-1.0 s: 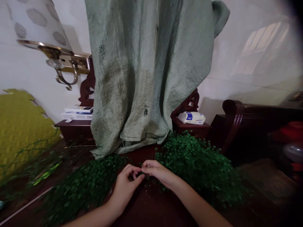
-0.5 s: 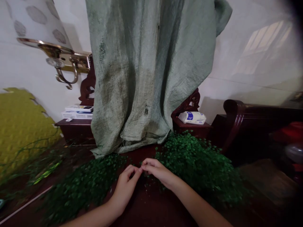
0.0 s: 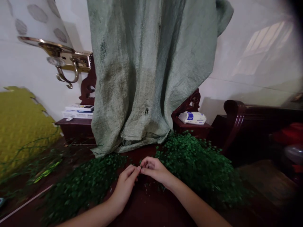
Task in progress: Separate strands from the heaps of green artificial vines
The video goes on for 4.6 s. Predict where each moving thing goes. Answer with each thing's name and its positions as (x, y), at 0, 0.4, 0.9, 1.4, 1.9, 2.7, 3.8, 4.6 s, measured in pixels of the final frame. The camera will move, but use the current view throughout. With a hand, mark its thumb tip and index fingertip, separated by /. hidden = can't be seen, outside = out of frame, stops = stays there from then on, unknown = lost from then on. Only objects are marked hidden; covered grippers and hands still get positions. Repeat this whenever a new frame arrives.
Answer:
small green artificial vine sprig: (140, 168) (140, 167) (141, 169) (140, 169) (139, 170) (140, 167) (141, 167) (146, 166)
left hand: (142, 167)/(141, 176) (140, 169)/(142, 163) (140, 170)/(144, 166) (139, 167)/(141, 166) (139, 166)/(139, 173) (138, 169)/(141, 167) (140, 168)/(139, 168) (144, 184)/(150, 172)
right hand: (140, 172)/(142, 168) (139, 168)/(142, 166) (139, 169)/(141, 167) (138, 168)/(141, 166) (138, 169)/(140, 168) (141, 166)/(142, 166) (141, 165)/(143, 164) (145, 174)/(146, 169)

